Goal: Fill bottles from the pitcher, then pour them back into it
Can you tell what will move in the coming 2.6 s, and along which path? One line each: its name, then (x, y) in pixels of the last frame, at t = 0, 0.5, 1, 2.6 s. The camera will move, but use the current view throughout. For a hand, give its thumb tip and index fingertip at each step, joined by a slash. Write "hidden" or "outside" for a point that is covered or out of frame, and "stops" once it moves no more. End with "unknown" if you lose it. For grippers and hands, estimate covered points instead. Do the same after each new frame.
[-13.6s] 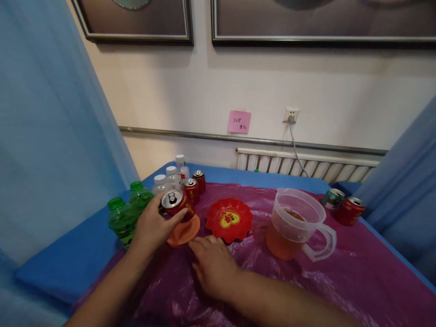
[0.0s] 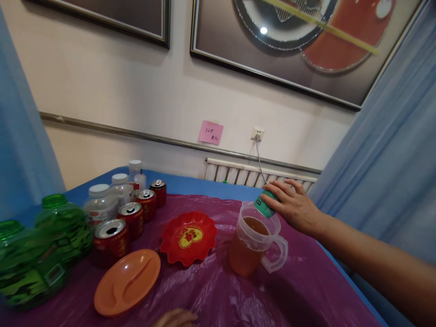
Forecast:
green drink can: (267, 203) (269, 202) (250, 243) (69, 303)
orange divided plate: (127, 281) (127, 281) (127, 281) (128, 290)
right hand: (275, 202)/(262, 199) (274, 206)/(264, 196) (245, 257)/(248, 217) (146, 286)/(139, 277)

